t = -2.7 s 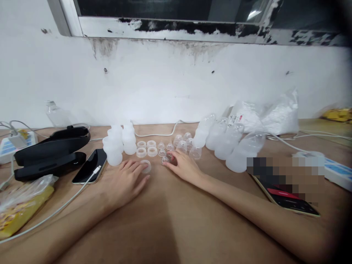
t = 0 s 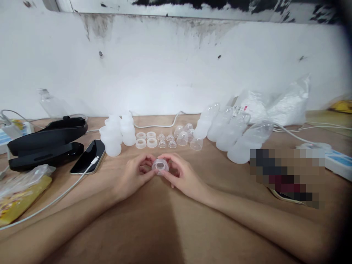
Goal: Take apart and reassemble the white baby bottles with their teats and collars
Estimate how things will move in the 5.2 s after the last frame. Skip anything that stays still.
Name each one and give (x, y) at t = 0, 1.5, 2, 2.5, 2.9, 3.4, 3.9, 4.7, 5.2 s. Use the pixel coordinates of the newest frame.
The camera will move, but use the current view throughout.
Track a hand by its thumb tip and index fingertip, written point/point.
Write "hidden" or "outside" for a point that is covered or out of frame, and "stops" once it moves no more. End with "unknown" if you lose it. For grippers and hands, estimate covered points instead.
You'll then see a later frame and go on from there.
translucent screw collar: (160, 167) (159, 171) (161, 171) (168, 166) (169, 165) (176, 156) (175, 152) (172, 156) (172, 166)
clear silicone teat: (160, 165) (158, 163) (159, 162) (173, 160) (174, 159) (180, 154) (179, 152) (179, 156) (180, 166)
white baby bottle: (111, 141) (111, 141) (111, 141) (111, 141) (110, 141) (144, 156) (147, 157) (151, 162) (149, 170)
left hand: (160, 169)/(158, 165) (156, 174)/(155, 169) (155, 173)/(157, 171) (136, 147)/(125, 126) (119, 139)/(104, 125) (149, 164)/(142, 143) (151, 167)/(149, 148) (151, 170)/(154, 153) (152, 163)/(155, 169)
right hand: (162, 170)/(158, 162) (164, 174)/(161, 165) (160, 176)/(164, 162) (169, 166)/(169, 149) (172, 162)/(170, 149) (179, 151)/(177, 144) (180, 147)/(175, 144) (174, 163)/(170, 147) (172, 175)/(170, 160)

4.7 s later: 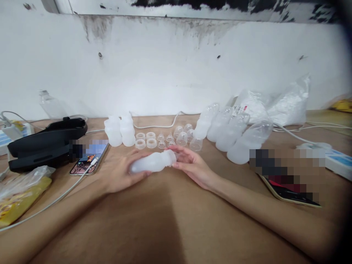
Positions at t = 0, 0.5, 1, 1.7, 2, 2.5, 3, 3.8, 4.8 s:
translucent screw collar: (172, 157) (172, 166) (172, 165) (173, 161) (174, 161) (175, 161) (177, 166) (169, 153) (164, 152)
clear silicone teat: (178, 156) (179, 166) (180, 165) (182, 162) (183, 161) (183, 162) (186, 166) (177, 152) (171, 150)
white baby bottle: (151, 163) (149, 171) (152, 169) (151, 163) (152, 163) (152, 162) (153, 170) (147, 157) (144, 156)
clear dome cap: (196, 144) (196, 144) (196, 144) (196, 144) (196, 144) (196, 144) (196, 144) (190, 145) (183, 151)
left hand: (150, 171)/(153, 154) (151, 164)/(155, 169) (151, 180)/(152, 159) (148, 175)/(147, 151) (144, 163)/(149, 153) (144, 175)/(147, 150) (146, 182)/(150, 161) (142, 160)/(143, 151) (138, 151)/(143, 151)
right hand: (173, 163)/(169, 148) (171, 176)/(169, 160) (170, 173)/(167, 157) (171, 170)/(169, 154) (172, 171)/(171, 154) (173, 171)/(171, 154) (175, 178)/(170, 159) (190, 142)/(189, 138) (189, 146)/(182, 147)

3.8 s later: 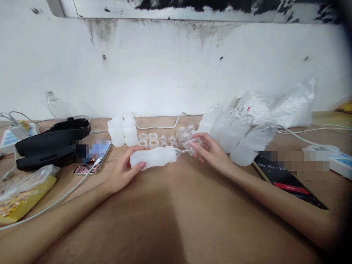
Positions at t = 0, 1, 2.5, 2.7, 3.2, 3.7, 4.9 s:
translucent screw collar: (172, 154) (167, 153) (205, 137) (220, 123) (216, 119) stops
clear silicone teat: (180, 153) (174, 151) (214, 132) (226, 117) (220, 113) stops
white baby bottle: (150, 158) (147, 156) (190, 154) (214, 141) (211, 134) stops
clear dome cap: (193, 146) (186, 152) (213, 133) (226, 117) (220, 112) stops
left hand: (145, 161)/(146, 151) (141, 151)/(146, 151) (152, 162)/(151, 152) (152, 165)/(153, 157) (150, 167)/(154, 163) (160, 194)/(166, 166) (160, 187)/(165, 162)
right hand: (193, 144)/(191, 139) (192, 147)/(185, 148) (205, 145)/(204, 128) (215, 127)/(220, 116) (215, 121)/(221, 114) (182, 181)/(171, 151) (178, 175)/(172, 155)

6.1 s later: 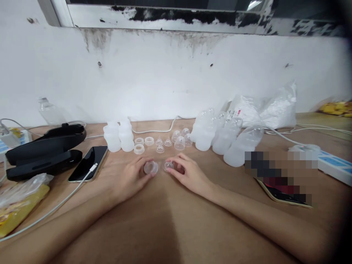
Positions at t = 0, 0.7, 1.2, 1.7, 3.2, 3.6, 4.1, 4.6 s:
translucent screw collar: (151, 169) (157, 163) (159, 167) (162, 170) (159, 175) (159, 176) (161, 172) (175, 165)
clear silicone teat: (168, 166) (168, 157) (160, 166) (163, 169) (158, 168) (159, 168) (165, 165) (180, 162)
white baby bottle: (126, 139) (126, 139) (126, 139) (126, 139) (126, 139) (126, 139) (126, 137) (146, 164)
left hand: (153, 172)/(154, 161) (158, 171)/(150, 161) (161, 176)/(156, 165) (161, 177)/(158, 166) (156, 174)/(155, 172) (158, 180)/(154, 174) (132, 136)/(122, 122) (153, 172)/(148, 156)
right hand: (169, 168)/(167, 164) (171, 161)/(168, 152) (169, 174)/(154, 167) (162, 166)/(158, 166) (162, 175)/(162, 170) (162, 178)/(161, 165) (165, 182)/(160, 160) (176, 172)/(172, 158)

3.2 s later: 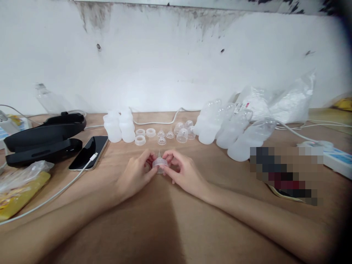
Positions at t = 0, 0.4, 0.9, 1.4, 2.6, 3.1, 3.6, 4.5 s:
translucent screw collar: (160, 166) (161, 168) (163, 164) (177, 157) (178, 155) (179, 163) (178, 167) (178, 163)
clear silicone teat: (159, 159) (160, 159) (167, 156) (183, 154) (181, 154) (187, 163) (188, 167) (187, 164)
white baby bottle: (127, 129) (127, 129) (127, 128) (147, 155) (149, 152) (154, 167) (155, 169) (154, 164)
left hand: (156, 166)/(156, 163) (159, 171)/(155, 166) (133, 126)/(122, 111) (154, 163)/(149, 147) (151, 161)/(150, 150) (152, 168)/(154, 162) (155, 180)/(159, 161) (148, 165)/(151, 148)
right hand: (163, 166)/(163, 162) (163, 170)/(163, 156) (167, 173)/(161, 151) (178, 164)/(174, 150) (180, 161)/(174, 145) (178, 173)/(174, 157) (176, 177)/(171, 159) (176, 174)/(172, 155)

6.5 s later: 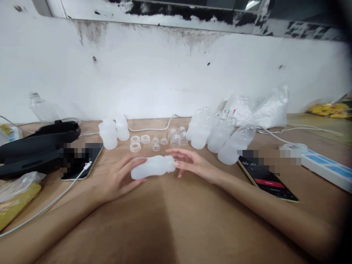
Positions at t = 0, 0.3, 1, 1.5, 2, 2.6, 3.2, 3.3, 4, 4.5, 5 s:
translucent screw collar: (170, 164) (171, 165) (156, 145) (158, 152) (159, 154) (165, 159) (216, 133) (224, 133) (218, 127) (219, 132) (219, 132)
clear silicone teat: (178, 163) (180, 164) (163, 142) (165, 149) (167, 153) (173, 157) (224, 125) (231, 126) (223, 121) (226, 125) (226, 125)
white baby bottle: (149, 167) (150, 168) (136, 153) (139, 157) (140, 159) (144, 165) (204, 149) (214, 151) (210, 144) stops
clear dome cap: (175, 141) (175, 141) (175, 151) (175, 148) (172, 153) (174, 158) (224, 125) (231, 125) (224, 120) (227, 124) (227, 124)
left hand: (142, 178)/(148, 160) (142, 179)/(149, 164) (132, 156)/(133, 144) (134, 155)/(137, 150) (137, 157)/(139, 152) (142, 166)/(142, 156) (143, 163)/(144, 149) (143, 163)/(145, 149) (143, 164)/(146, 152) (150, 207)/(158, 171) (150, 206)/(158, 172)
right hand: (173, 166)/(164, 154) (171, 173)/(165, 158) (174, 152)/(171, 144) (181, 146)/(180, 148) (179, 150)/(176, 146) (171, 164)/(167, 151) (212, 130)/(215, 126) (216, 133)/(219, 127) (213, 127)/(220, 118) (161, 195)/(155, 168) (160, 194)/(156, 168)

